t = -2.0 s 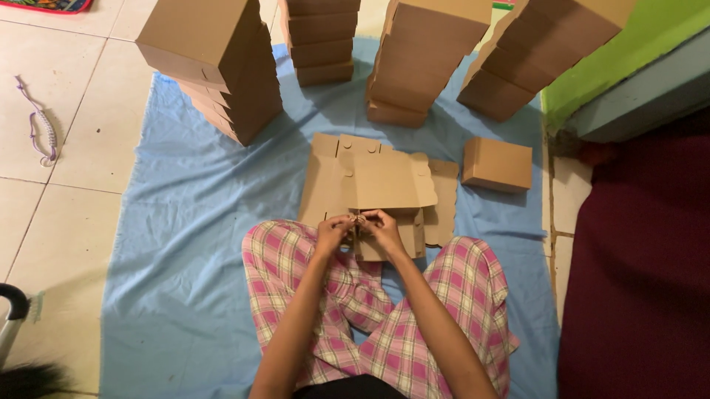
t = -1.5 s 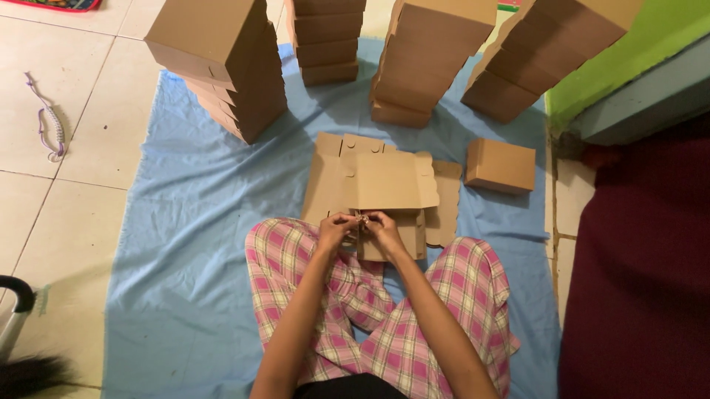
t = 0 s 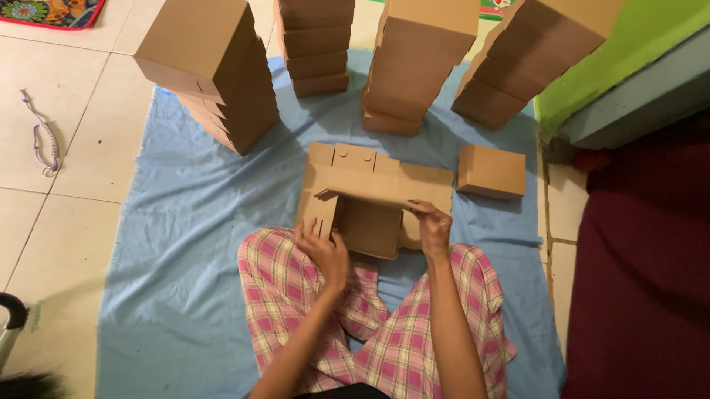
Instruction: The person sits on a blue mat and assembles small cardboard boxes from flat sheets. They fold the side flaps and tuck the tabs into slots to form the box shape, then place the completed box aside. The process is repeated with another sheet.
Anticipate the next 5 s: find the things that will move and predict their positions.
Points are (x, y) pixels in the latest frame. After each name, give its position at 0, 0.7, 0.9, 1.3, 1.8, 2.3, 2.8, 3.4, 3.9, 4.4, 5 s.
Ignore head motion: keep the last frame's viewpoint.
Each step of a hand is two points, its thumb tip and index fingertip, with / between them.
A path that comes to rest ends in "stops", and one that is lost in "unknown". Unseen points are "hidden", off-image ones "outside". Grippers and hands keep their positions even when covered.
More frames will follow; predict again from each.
small brown cardboard box: (369, 219) (358, 219) (358, 219) (354, 222) (351, 223) (351, 225) (351, 223) (353, 223) (361, 227) (366, 229) (381, 223)
left hand: (336, 231)/(317, 217) (397, 232)/(396, 243) (391, 234)/(383, 240) (375, 232)/(378, 221) (383, 228)/(388, 226) (384, 229)/(392, 229) (387, 228)/(390, 223) (392, 231)/(395, 222) (347, 228)/(315, 221) (331, 234)/(329, 217) (345, 227)/(353, 222)
right hand: (416, 209)/(416, 205) (401, 218)/(400, 217) (401, 216)/(400, 215) (394, 215)/(393, 213) (396, 217)/(394, 215) (397, 224)/(397, 224) (401, 226)/(404, 224) (393, 225)/(404, 218) (405, 207)/(414, 200) (385, 228)/(380, 228) (371, 230)/(371, 234)

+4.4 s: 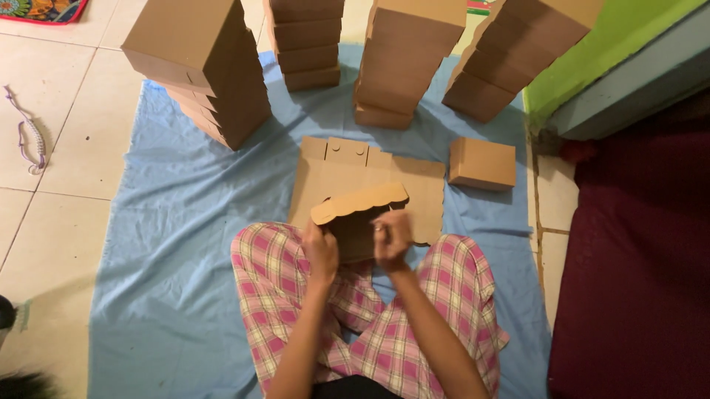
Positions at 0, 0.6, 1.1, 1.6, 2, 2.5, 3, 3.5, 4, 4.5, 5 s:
small brown cardboard box: (359, 222) (374, 215) stops
left hand: (325, 228)/(322, 211) (339, 220)/(346, 215) (332, 218)/(336, 214) (342, 219)/(340, 217) (345, 223)/(344, 222) (345, 219)/(346, 219) (346, 219)/(346, 219) (344, 221)/(345, 221) (354, 225)/(355, 224) (360, 235)/(354, 228) (360, 235)/(355, 229)
right hand: (378, 221)/(373, 221) (365, 223)/(364, 227) (364, 218)/(362, 218) (357, 223)/(358, 224) (358, 226)/(359, 226) (359, 223)/(362, 223) (358, 223)/(362, 225) (363, 223)/(362, 224) (366, 222)/(368, 219) (366, 226)/(366, 224) (364, 227)/(364, 224)

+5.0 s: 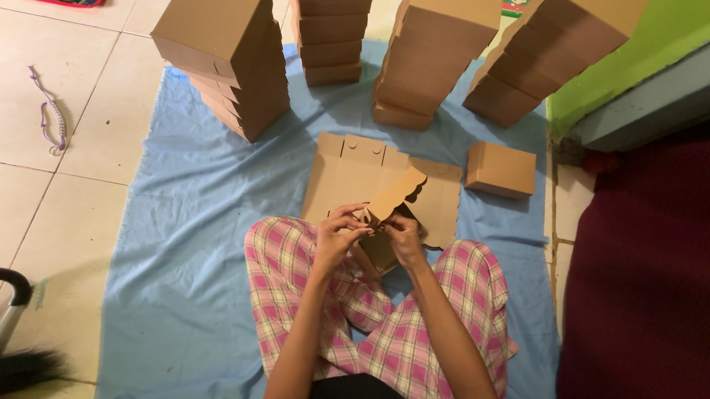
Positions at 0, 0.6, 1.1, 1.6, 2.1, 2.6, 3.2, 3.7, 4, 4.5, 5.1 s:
left hand: (374, 233)/(369, 227) (372, 221)/(371, 219) (370, 215)/(366, 216) (370, 214)/(366, 215) (369, 215)/(368, 217) (368, 214)/(365, 215) (367, 213)/(363, 214) stops
right hand: (378, 224)/(378, 222) (384, 217)/(380, 218) (389, 214)/(387, 217) (385, 217)/(385, 216) (378, 220)/(380, 218) (377, 221)/(375, 216) (373, 220)/(373, 215) stops

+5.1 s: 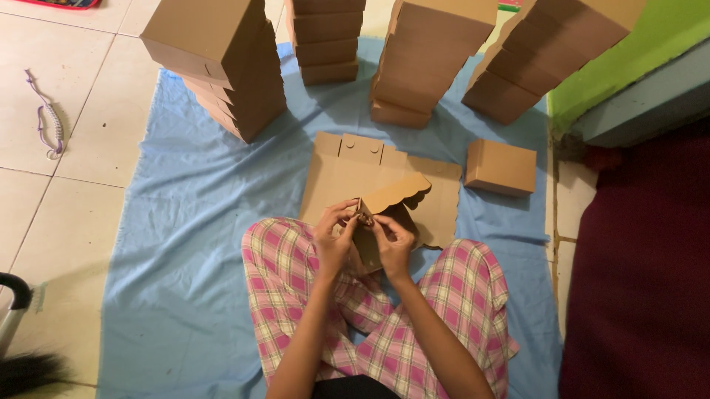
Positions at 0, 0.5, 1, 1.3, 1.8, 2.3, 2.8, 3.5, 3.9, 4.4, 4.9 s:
small brown cardboard box: (386, 214) (383, 213) (382, 214) (382, 215) (373, 216) (375, 214) (373, 227) (381, 212) stops
left hand: (360, 215)/(357, 215) (360, 216)/(357, 217) (361, 221)/(359, 220) (367, 230)/(356, 225) (358, 217)/(335, 199) (342, 212)/(346, 201) (331, 231)/(340, 216) (341, 201)/(351, 189) (347, 199)/(345, 178) (342, 194)/(350, 180) (339, 201)/(348, 195)
right hand: (369, 221)/(369, 217) (373, 223)/(371, 217) (370, 222)/(368, 220) (367, 226)/(365, 220) (376, 218)/(376, 212) (400, 215)/(409, 181) (406, 251)/(393, 215) (421, 215)/(413, 194) (419, 217)/(419, 191) (429, 214)/(430, 192) (419, 221)/(405, 204)

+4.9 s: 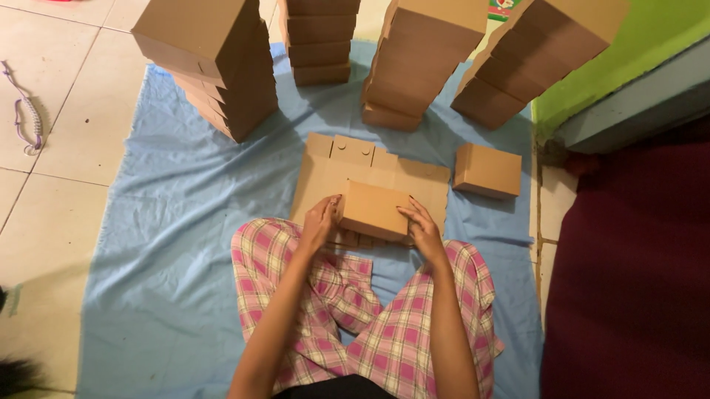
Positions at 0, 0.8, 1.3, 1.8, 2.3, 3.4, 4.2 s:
left hand: (332, 203)/(341, 197) (349, 218)/(344, 222) (343, 218)/(338, 216) (341, 218)/(327, 212) (348, 223)/(337, 201) (344, 210)/(338, 194) (346, 211)/(338, 194)
right hand: (412, 224)/(397, 207) (403, 215)/(412, 215) (397, 217)/(400, 224) (395, 221)/(399, 225) (393, 225)/(408, 220) (392, 219)/(403, 199) (395, 213)/(404, 198)

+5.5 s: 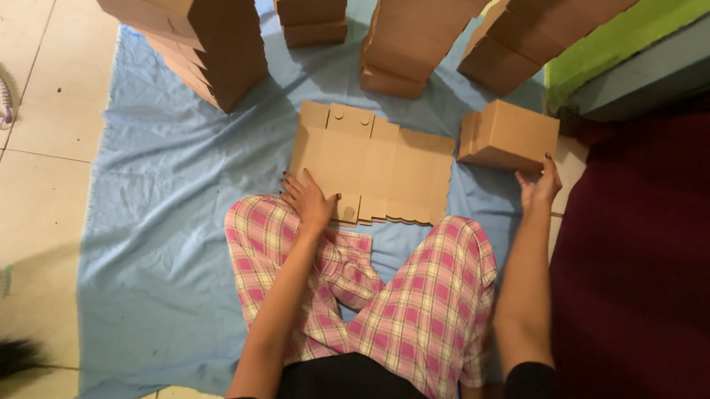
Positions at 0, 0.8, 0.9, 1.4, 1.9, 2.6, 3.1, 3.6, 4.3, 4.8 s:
flat die-cut cardboard sheet: (372, 168) (378, 175) (377, 177) (369, 180) (378, 174) (346, 194) (348, 203) (363, 196) (369, 192) (342, 151)
left hand: (336, 197)/(305, 170) (317, 184)/(306, 160) (317, 180)/(308, 163) (314, 175)/(308, 168) (316, 178)/(314, 165) (324, 184)/(336, 179) (311, 179)/(313, 168) (311, 178)/(309, 164) (315, 171)/(318, 175) (296, 176)/(297, 176)
right hand: (547, 153)/(551, 154) (362, 225)/(372, 188) (355, 232)/(362, 193) (354, 221)/(362, 186) (379, 206)/(375, 181) (406, 198)/(404, 189) (408, 190)/(433, 186) (417, 183)/(422, 185) (432, 171)/(431, 172) (388, 193)/(396, 183)

